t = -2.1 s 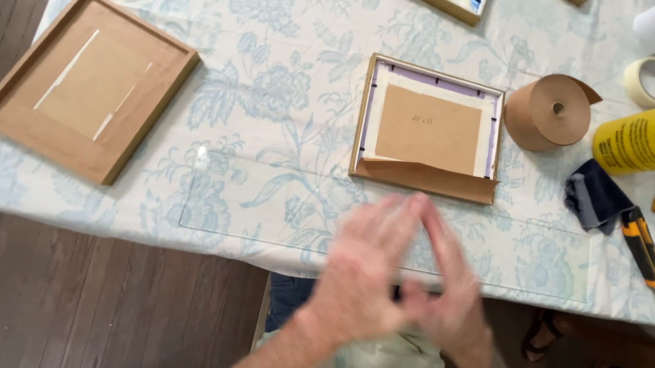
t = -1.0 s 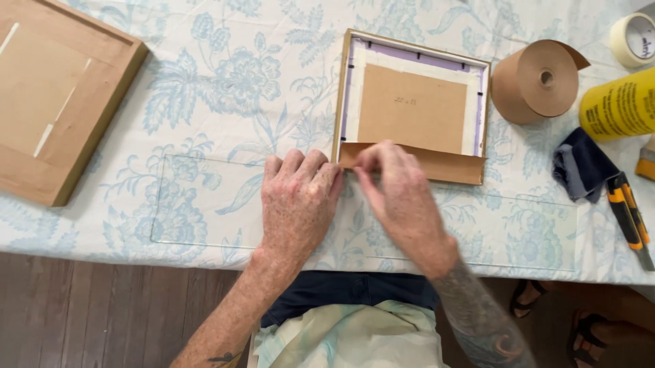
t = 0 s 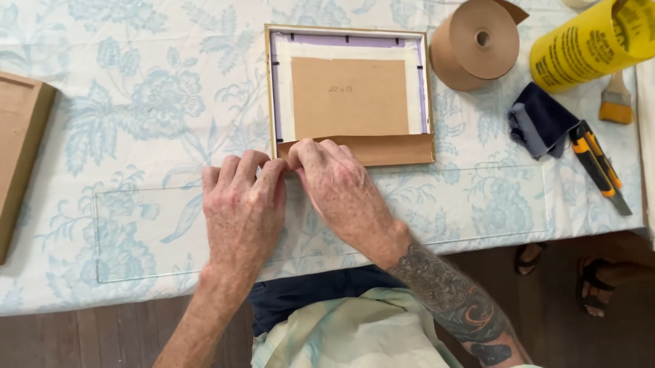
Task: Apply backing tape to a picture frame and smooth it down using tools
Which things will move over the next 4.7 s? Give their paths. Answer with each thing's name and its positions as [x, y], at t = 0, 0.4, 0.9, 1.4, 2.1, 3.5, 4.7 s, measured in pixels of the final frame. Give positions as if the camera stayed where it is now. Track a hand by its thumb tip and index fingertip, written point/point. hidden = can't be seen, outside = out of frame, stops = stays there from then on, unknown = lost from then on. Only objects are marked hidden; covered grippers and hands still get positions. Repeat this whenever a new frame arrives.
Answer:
right hand: [298, 172]/[296, 171] [368, 171]/[364, 171] [436, 165]/[434, 155] [420, 173]/[419, 158] [334, 177]/[332, 166] [415, 168]/[424, 164] [304, 183]/[301, 165]

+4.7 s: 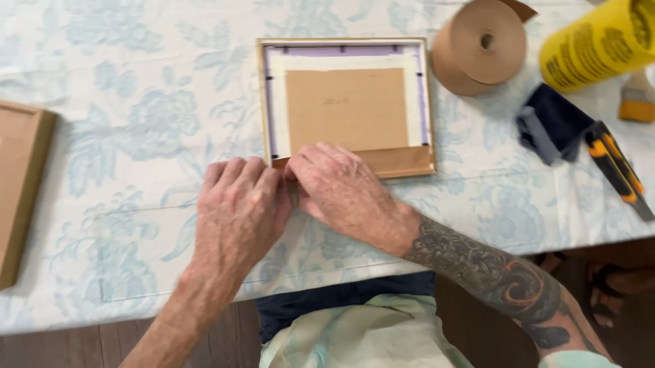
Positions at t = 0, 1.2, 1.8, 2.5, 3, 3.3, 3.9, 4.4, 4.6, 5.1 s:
dark navy folded cloth: [552, 125] [553, 120] [371, 135] [278, 132] [313, 142] [402, 138] [434, 136] [430, 107] [426, 127] [432, 143]
left hand: [281, 195]/[274, 194] [327, 214]/[311, 182] [364, 234]/[321, 184] [368, 235]/[317, 189] [362, 234]/[319, 190] [361, 229]/[319, 187] [373, 215]/[338, 185] [394, 224]/[361, 182] stops
right hand: [303, 199]/[300, 181] [529, 137]/[555, 96] [385, 167]/[351, 171] [299, 155]/[269, 160] [318, 181]/[303, 182] [408, 158]/[392, 173] [453, 161]/[415, 165] [434, 127]/[413, 139] [430, 153]/[420, 161] [434, 159]/[411, 170]

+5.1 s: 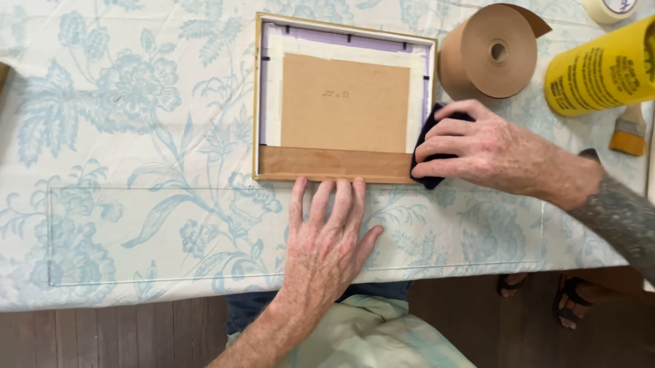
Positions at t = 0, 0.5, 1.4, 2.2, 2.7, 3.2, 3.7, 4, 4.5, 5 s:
small gold picture frame with purple-edged backing: [345, 101] [345, 101] [345, 101] [345, 101] [345, 101] [345, 101] [342, 75] [315, 53] [326, 61] [322, 73]
dark navy folded cloth: [438, 145] [290, 158] [312, 179] [378, 174] [439, 184] [568, 185] stops
strip of brown backing tape: [341, 165] [341, 165] [341, 165] [341, 165] [341, 165] [341, 165] [330, 130] [270, 79] outside [323, 6]
left hand: [382, 225]/[357, 180] [384, 231]/[353, 178] [246, 144]/[259, 104] [261, 147]/[271, 103] [264, 147]/[277, 110] [344, 212]/[350, 174] [345, 174]/[330, 156] [272, 94]/[271, 86] outside [280, 45]/outside
right hand: [437, 162]/[411, 170] [290, 163]/[279, 158] [310, 188]/[297, 168] [348, 188]/[346, 166] [438, 190]/[430, 166] [481, 123]/[494, 69] [363, 24]/outside [363, 40]/[374, 14] [323, 149]/[336, 91] [386, 141]/[426, 74]

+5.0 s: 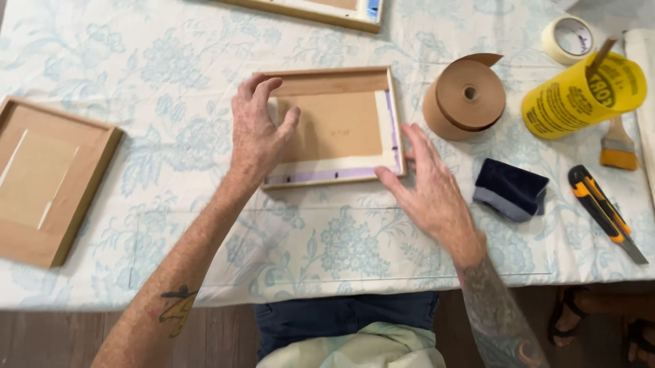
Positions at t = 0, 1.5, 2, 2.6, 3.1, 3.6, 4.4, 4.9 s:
dark navy folded cloth: [510, 189] [494, 168] [364, 93] [362, 94] [268, 92] [248, 101] [300, 105] [257, 105]
left hand: [297, 110]/[283, 77] [303, 171]/[273, 106] [326, 188]/[285, 115] [315, 178]/[260, 108] [314, 182]/[257, 113] [314, 183]/[254, 112] [314, 184]/[255, 113] [316, 187]/[259, 114]
right hand: [375, 170]/[402, 121] [484, 182]/[475, 156] [378, 97]/[373, 89] [375, 97]/[368, 87] [287, 105]/[276, 94] [260, 105]/[253, 99] [316, 111]/[301, 101] [267, 110]/[260, 103]

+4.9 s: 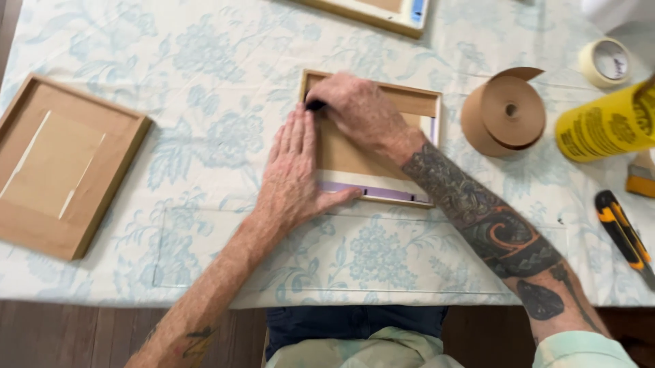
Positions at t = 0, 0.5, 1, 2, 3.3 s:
dark navy folded cloth: [318, 104] [595, 193] [591, 190] [629, 187] [629, 187]
left hand: [360, 191]/[310, 112] [390, 184]/[376, 120] [437, 130]/[449, 100] [440, 95]/[441, 90] [524, 86]/[505, 66]
right hand: [318, 108]/[311, 100] [572, 190]/[572, 165] [563, 196]/[577, 176] [568, 161]/[599, 131] [518, 147]/[578, 104]

